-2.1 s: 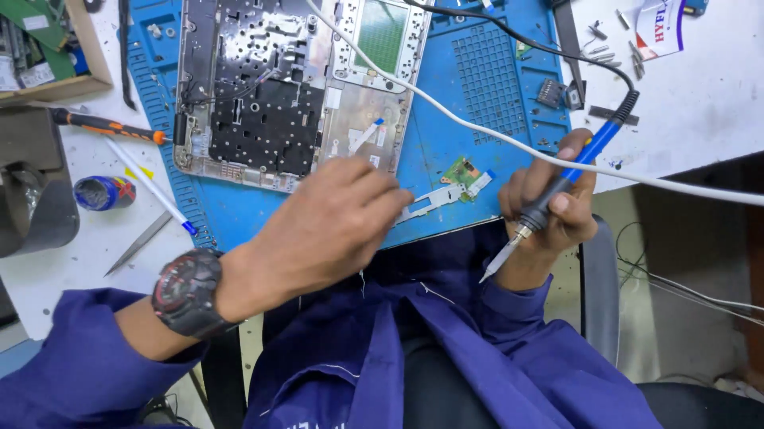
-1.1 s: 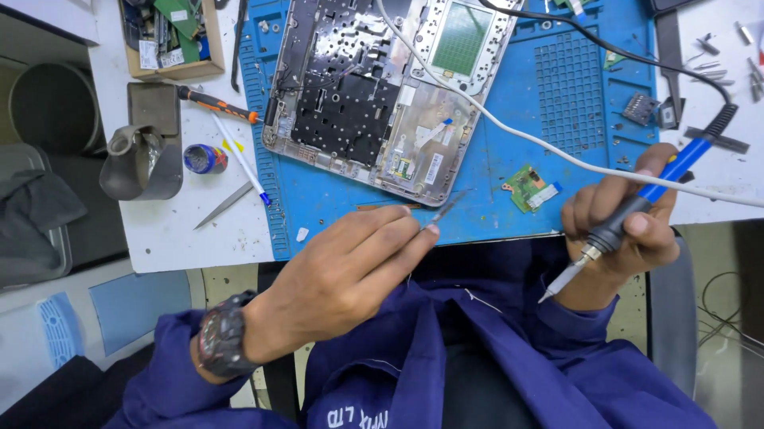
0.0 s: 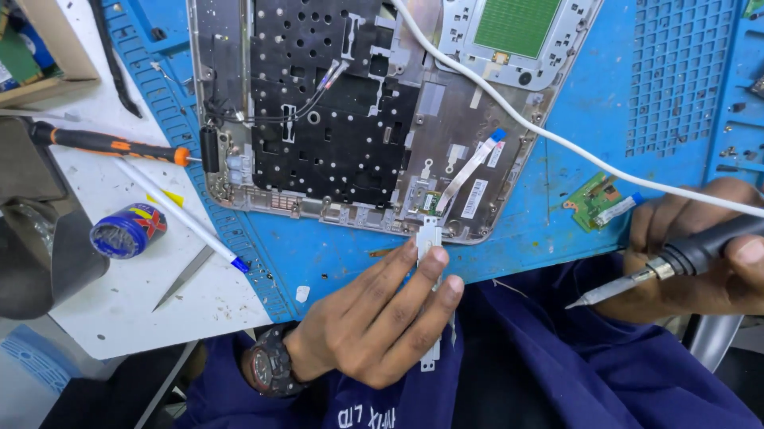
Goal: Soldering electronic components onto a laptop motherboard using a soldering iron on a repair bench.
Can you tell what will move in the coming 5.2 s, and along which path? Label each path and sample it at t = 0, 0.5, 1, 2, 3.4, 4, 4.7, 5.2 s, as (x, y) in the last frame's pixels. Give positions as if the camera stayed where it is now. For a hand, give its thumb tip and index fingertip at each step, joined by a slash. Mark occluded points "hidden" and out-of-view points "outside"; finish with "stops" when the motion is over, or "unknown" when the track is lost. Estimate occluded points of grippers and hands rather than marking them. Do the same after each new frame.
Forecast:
blue and black soldering iron: (720, 242) hidden hidden (705, 256) (675, 264) (669, 245) (645, 253) (620, 254)
long silver metal bracket: (430, 293) (426, 290) (419, 286) (420, 286) (422, 283) (424, 281) (424, 283) (416, 285)
left hand: (454, 307)/(460, 286) (426, 294)/(455, 276) (443, 289)/(448, 271) (418, 277)/(450, 269) (419, 274)/(448, 264) (429, 275)/(450, 264) (441, 280)/(448, 266) (438, 283)/(439, 268)

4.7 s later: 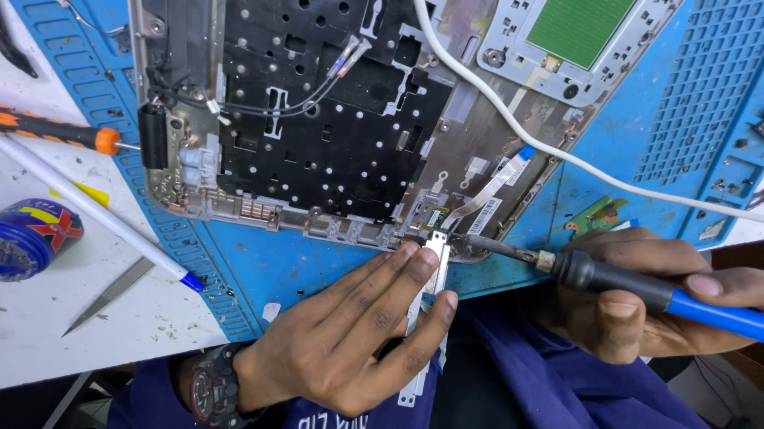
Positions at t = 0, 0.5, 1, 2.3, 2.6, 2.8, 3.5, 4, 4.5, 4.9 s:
blue and black soldering iron: (647, 292) (630, 296) (622, 297) (626, 294) (632, 294) (629, 293) (638, 298) (625, 296) stops
long silver metal bracket: (421, 313) (411, 315) (404, 315) (398, 316) stops
left hand: (442, 313)/(453, 299) (439, 316)/(444, 301) (426, 319)/(436, 299) (421, 328)/(429, 298) (420, 330)/(428, 299) stops
right hand: (616, 292)/(680, 288) (604, 294)/(678, 298) (592, 295)/(689, 306) (598, 291)/(709, 319) (600, 292)/(697, 302) (597, 287)/(690, 299) (611, 299)/(699, 305) (595, 279)/(658, 296) (608, 287)/(667, 288) (594, 282)/(645, 286)

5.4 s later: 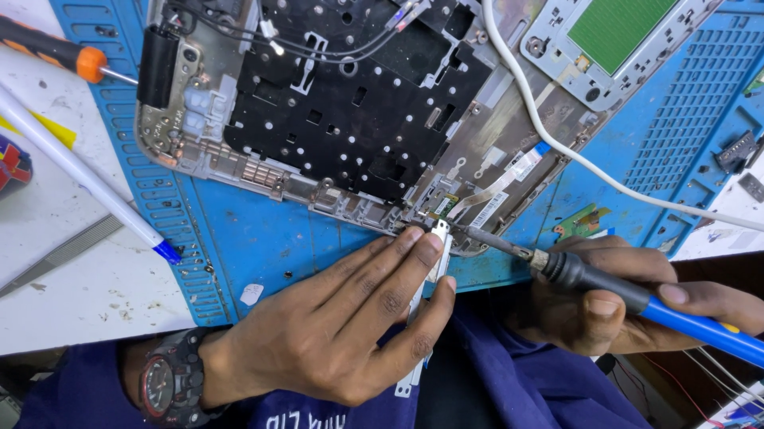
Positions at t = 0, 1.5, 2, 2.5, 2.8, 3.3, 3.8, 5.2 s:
blue and black soldering iron: (628, 296) (628, 294) (631, 294) (638, 299) (633, 296) (631, 293) (630, 292) (648, 294)
right hand: (599, 285)/(654, 296) (601, 291)/(642, 281) (603, 291)/(639, 277) (605, 298)/(665, 286) (603, 292)/(601, 273) (604, 291)/(692, 284) (604, 291)/(667, 283) (634, 301)/(697, 289)

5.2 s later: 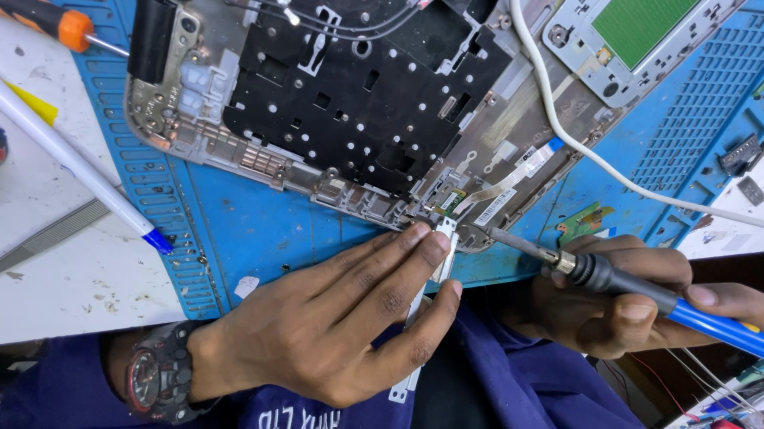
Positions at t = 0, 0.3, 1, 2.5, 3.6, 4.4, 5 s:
right hand: (638, 304)/(704, 294) (630, 288)/(680, 281) (635, 305)/(707, 292) (629, 306)/(702, 287) (620, 303)/(690, 287) (621, 307)/(699, 288) (649, 309)/(690, 305)

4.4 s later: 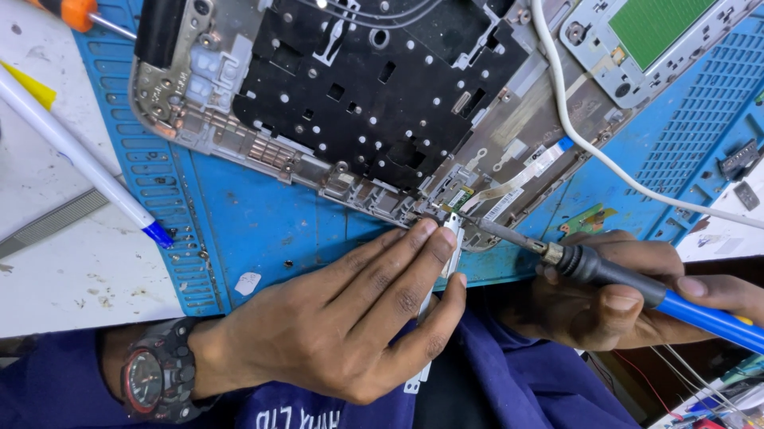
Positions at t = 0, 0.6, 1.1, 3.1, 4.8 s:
right hand: (624, 307)/(704, 289) (650, 310)/(692, 306) (628, 311)/(697, 284) (619, 300)/(687, 287) (657, 316)/(659, 294)

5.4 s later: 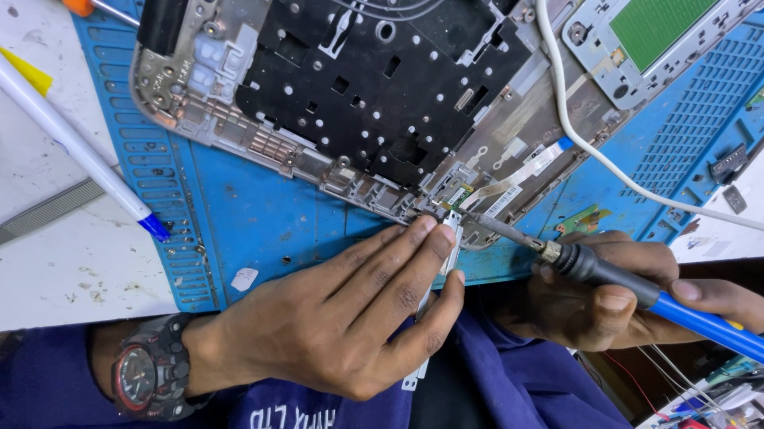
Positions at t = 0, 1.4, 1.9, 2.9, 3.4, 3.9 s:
right hand: (615, 299)/(605, 270) (623, 298)/(696, 288) (619, 297)/(685, 289) stops

